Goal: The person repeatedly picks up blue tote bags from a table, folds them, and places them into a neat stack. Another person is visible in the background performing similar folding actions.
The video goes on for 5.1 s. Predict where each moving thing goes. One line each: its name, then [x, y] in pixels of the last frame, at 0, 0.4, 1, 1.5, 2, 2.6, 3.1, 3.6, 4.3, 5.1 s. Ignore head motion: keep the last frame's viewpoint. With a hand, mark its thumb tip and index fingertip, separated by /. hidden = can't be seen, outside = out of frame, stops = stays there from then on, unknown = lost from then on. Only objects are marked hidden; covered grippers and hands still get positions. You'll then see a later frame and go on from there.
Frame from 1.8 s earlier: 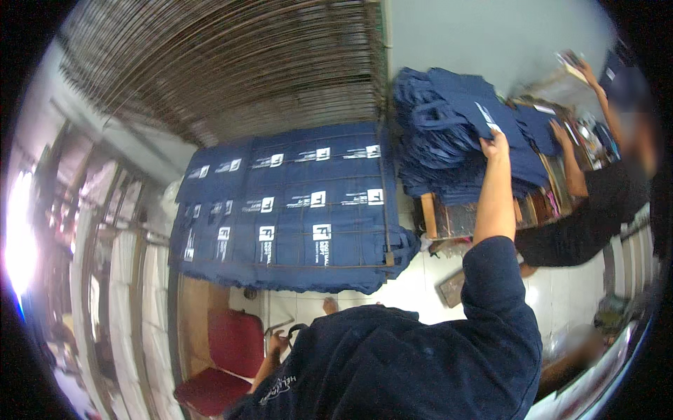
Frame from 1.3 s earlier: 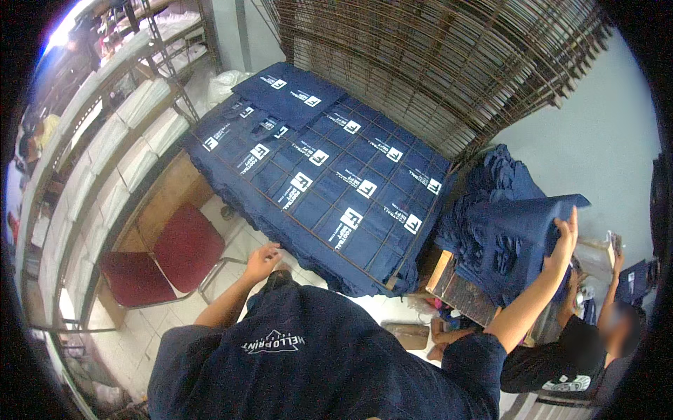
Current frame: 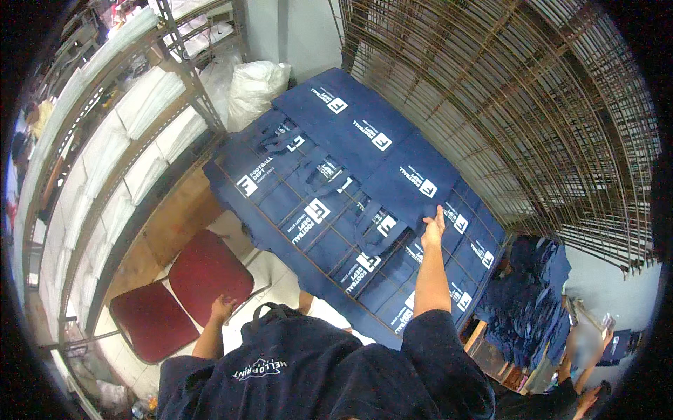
navy tote bag with white logo: hidden hidden hidden hidden hidden hidden hidden hidden [583, 375] [502, 373]
left hand: [236, 301]/[229, 296] [236, 310]/[229, 306] [243, 299]/[232, 293] [241, 302]/[232, 295] [248, 301]/[243, 293] [298, 295]/[293, 287] [295, 317]/[289, 308] [275, 323]/[267, 315] [277, 344]/[265, 335] [276, 315]/[267, 306]
right hand: [424, 220]/[437, 204] [423, 215]/[435, 202] [419, 213]/[435, 201] [419, 210]/[434, 206] [435, 259]/[448, 249] [456, 367]/[460, 365] [514, 371]/[516, 370] [551, 358]/[540, 344] [588, 326]/[599, 327] [501, 339]/[489, 312]

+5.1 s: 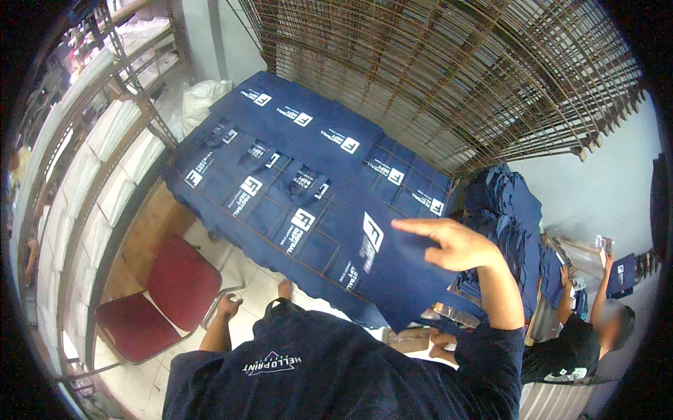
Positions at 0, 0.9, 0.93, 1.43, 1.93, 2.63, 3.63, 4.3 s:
navy tote bag with white logo: [394, 252] [383, 167] stops
navy tote bag with white logo: hidden hidden hidden hidden hidden hidden [570, 292] [537, 245]
left hand: [242, 301]/[235, 296] [216, 310]/[209, 307] [219, 309]/[212, 306] [217, 306]/[209, 301] [226, 301]/[218, 296] [251, 293]/[243, 286] [251, 288]/[252, 286] [240, 310]/[234, 298]
right hand: [434, 253]/[402, 221] [404, 209]/[411, 195] [405, 208]/[412, 195] [402, 204]/[410, 193] [413, 213]/[424, 205] [444, 298]/[453, 294] [523, 309]/[525, 305] [524, 261]/[528, 262]

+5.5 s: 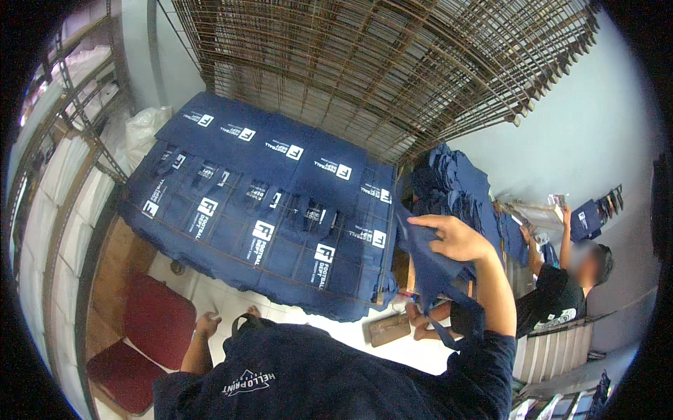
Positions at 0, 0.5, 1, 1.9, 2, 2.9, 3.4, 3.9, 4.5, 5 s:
navy tote bag with white logo: [429, 257] [383, 186] [370, 190] [369, 191] [370, 190] [378, 188] stops
navy tote bag with white logo: hidden hidden hidden hidden hidden hidden [535, 247] [535, 247] [496, 208] [422, 215]
left hand: [218, 322]/[212, 315] [215, 342]/[205, 338] [232, 387]/[220, 385] [224, 382]/[213, 380] [226, 382]/[213, 380] [231, 352]/[220, 346] [234, 316]/[229, 310] [227, 325]/[221, 320] [244, 317]/[237, 312] [408, 280]/[403, 239]
right hand: [440, 244]/[415, 218] [407, 226]/[412, 207] [396, 214]/[398, 204] [394, 212]/[398, 203] [394, 212]/[399, 202] [403, 253]/[413, 243] [468, 271]/[474, 267] [511, 258]/[495, 255] [523, 218]/[523, 214] [433, 208]/[463, 194]

